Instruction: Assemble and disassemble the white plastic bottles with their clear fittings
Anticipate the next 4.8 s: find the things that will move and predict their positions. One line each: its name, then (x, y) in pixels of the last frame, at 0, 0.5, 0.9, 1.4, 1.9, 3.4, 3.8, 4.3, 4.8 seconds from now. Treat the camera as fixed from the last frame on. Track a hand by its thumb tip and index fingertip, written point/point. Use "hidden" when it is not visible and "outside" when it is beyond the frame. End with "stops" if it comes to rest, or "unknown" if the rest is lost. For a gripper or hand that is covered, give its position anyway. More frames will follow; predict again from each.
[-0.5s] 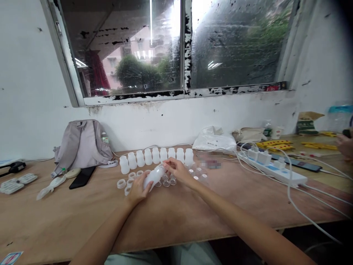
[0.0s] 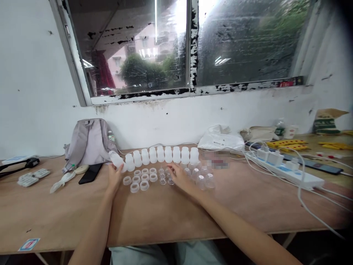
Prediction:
white plastic bottle: (144, 173) (132, 171) (123, 169) stops
clear dome cap: (148, 164) (132, 160) (120, 158) stops
white screw ring: (144, 185) (144, 185) (144, 185) (147, 182) (145, 181) (159, 190) (163, 178) (171, 176) (170, 175)
clear silicone nipple: (163, 180) (163, 180) (163, 180) (165, 182) (159, 190) (159, 187) (163, 177) (170, 174) (170, 175)
right hand: (169, 168)/(166, 166) (174, 168)/(172, 169) (175, 177)/(176, 176) (165, 182)/(166, 181) (168, 189)/(161, 185) (169, 187)/(162, 182) (167, 179)/(165, 177) (173, 176)/(172, 172) (173, 174)/(167, 170)

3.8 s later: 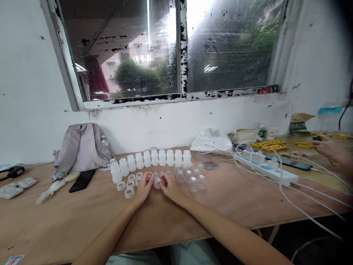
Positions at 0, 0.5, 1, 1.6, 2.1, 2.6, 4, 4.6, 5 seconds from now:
white plastic bottle: (124, 167) (124, 167) (126, 168) (150, 178) (158, 181) (157, 188) (152, 189) (152, 190) (153, 192)
white screw ring: (157, 182) (164, 179) (164, 179) (164, 166) (162, 171) (163, 175) (161, 176) (161, 177) (163, 180)
clear silicone nipple: (157, 180) (164, 178) (164, 178) (164, 163) (163, 168) (165, 171) (165, 173) (164, 174) (166, 177)
left hand: (154, 177)/(155, 178) (159, 187)/(163, 182) (125, 160)/(125, 161) (150, 170)/(152, 168) (165, 186)/(160, 175) (163, 184)/(163, 180) (155, 182)/(158, 185) (156, 183)/(157, 185) (158, 187)/(159, 188)
right hand: (161, 182)/(159, 180) (167, 180)/(165, 175) (167, 177)/(161, 174) (168, 171)/(166, 162) (166, 173)/(165, 165) (167, 169)/(164, 168) (166, 171)/(165, 170) (166, 171)/(165, 171) (165, 171)/(173, 178)

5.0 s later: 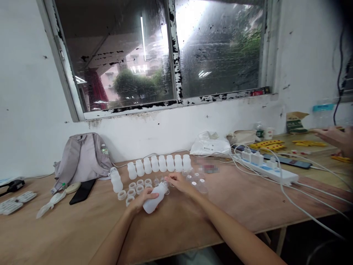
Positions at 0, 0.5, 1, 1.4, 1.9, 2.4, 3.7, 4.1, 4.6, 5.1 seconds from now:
white plastic bottle: (154, 199) (154, 200) (153, 199) (153, 199) (151, 199) (151, 201) (156, 189) (155, 187) (157, 187) (158, 188)
clear dome cap: hidden hidden hidden hidden hidden hidden hidden (180, 178) (164, 178) (163, 178)
white screw ring: (163, 187) (162, 187) (161, 187) (161, 188) (160, 190) (162, 192) (162, 183) stops
clear silicone nipple: (166, 183) (166, 184) (165, 183) (164, 185) (163, 187) (165, 189) hidden (163, 177) hidden hidden
left hand: (159, 194)/(159, 195) (157, 192)/(159, 195) (156, 192)/(158, 196) (157, 193)/(158, 195) (154, 192)/(160, 197) (156, 194)/(159, 200) (161, 194)/(159, 181) (160, 192)/(156, 181) (162, 194)/(158, 183) (163, 195)/(159, 183)
right hand: (165, 177)/(173, 184) (164, 180)/(167, 182) (164, 179)/(170, 185) (162, 185)/(160, 184) (162, 183)/(166, 192) (161, 183)/(165, 189) (163, 182)/(163, 178) (179, 178)/(181, 174) (165, 174)/(164, 173) (164, 176)/(164, 177)

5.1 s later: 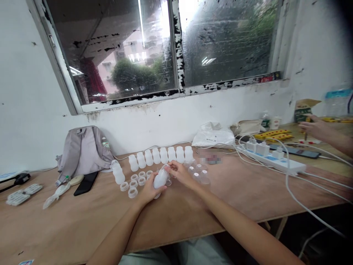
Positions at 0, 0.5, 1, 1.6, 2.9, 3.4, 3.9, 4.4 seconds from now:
white plastic bottle: (160, 180) (160, 183) (161, 185) (135, 165) (125, 169) stops
clear dome cap: (165, 170) (161, 169) (156, 171) (130, 154) (123, 159) stops
white screw ring: hidden hidden hidden hidden (136, 165) (155, 180) (162, 192) (167, 178)
clear silicone nipple: hidden hidden hidden hidden (168, 181) (162, 190) (162, 190) (167, 176)
left hand: (165, 187)/(161, 175) (163, 183)/(160, 174) (157, 178)/(151, 164) (131, 151)/(128, 150) (140, 165)/(138, 162) (156, 183)/(155, 178) (165, 195)/(165, 187) (163, 171)/(165, 173)
right hand: (166, 168)/(166, 169) (164, 176)/(161, 172) (164, 181)/(160, 175) (165, 181)/(161, 176) (170, 179)/(167, 176) (166, 190)/(163, 189) (174, 183)/(166, 180) (169, 176)/(168, 176)

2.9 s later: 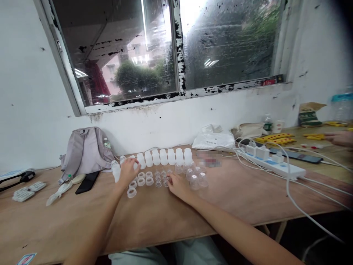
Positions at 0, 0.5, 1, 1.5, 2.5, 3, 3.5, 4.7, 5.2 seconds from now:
white plastic bottle: (133, 161) (133, 161) (133, 161) (133, 161) (133, 161) (133, 162) (157, 181) (159, 185) (158, 185)
white screw ring: (136, 166) (154, 181) (160, 193) (165, 179) (169, 178) (166, 176) (166, 171) (167, 180) (166, 178)
clear silicone nipple: (166, 183) (160, 191) (160, 191) (165, 178) (169, 177) (166, 175) (168, 169) (170, 178) (169, 176)
left hand: (140, 166)/(137, 163) (154, 184)/(153, 179) (163, 196)/(163, 188) (161, 173)/(164, 174) (153, 169)/(150, 163) (138, 162)/(138, 161) (161, 181)/(159, 172) (166, 188)/(164, 178) (165, 186)/(163, 177)
right hand: (168, 181)/(166, 178) (164, 191)/(161, 191) (172, 185)/(164, 182) (167, 178)/(166, 178) (171, 177)/(166, 174) (168, 176)/(166, 170) (171, 170)/(169, 164) (170, 170)/(177, 179) (169, 171)/(173, 179)

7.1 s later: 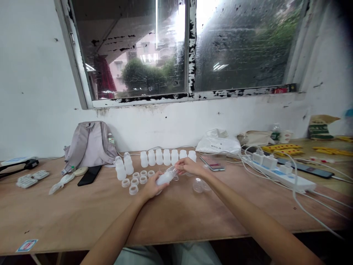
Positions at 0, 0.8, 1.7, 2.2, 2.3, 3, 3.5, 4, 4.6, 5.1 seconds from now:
white plastic bottle: (164, 180) (164, 182) (158, 184) (137, 159) stops
clear dome cap: (172, 172) (167, 169) (156, 169) (135, 150) (135, 151) stops
white screw ring: (170, 174) (166, 172) (156, 172) hidden hidden hidden hidden hidden hidden hidden
white screw ring: hidden hidden hidden hidden hidden (137, 175) (151, 175) (160, 188) (166, 182) (166, 183)
left hand: (169, 184)/(166, 175) (166, 183)/(164, 173) (159, 172)/(157, 162) (138, 149)/(136, 145) (138, 152)/(135, 147) (146, 173)/(142, 174) (156, 175)/(155, 177) (161, 182)/(159, 182) (163, 178)/(163, 183) (163, 179)/(163, 183)
right hand: (174, 168)/(175, 168) (167, 165)/(167, 167) (165, 174)/(163, 180) (165, 174)/(165, 182) (165, 174)/(164, 182) (163, 187)/(160, 181) (167, 184)/(163, 181) (169, 185)/(163, 180) (168, 181)/(169, 182) (168, 181)/(165, 179)

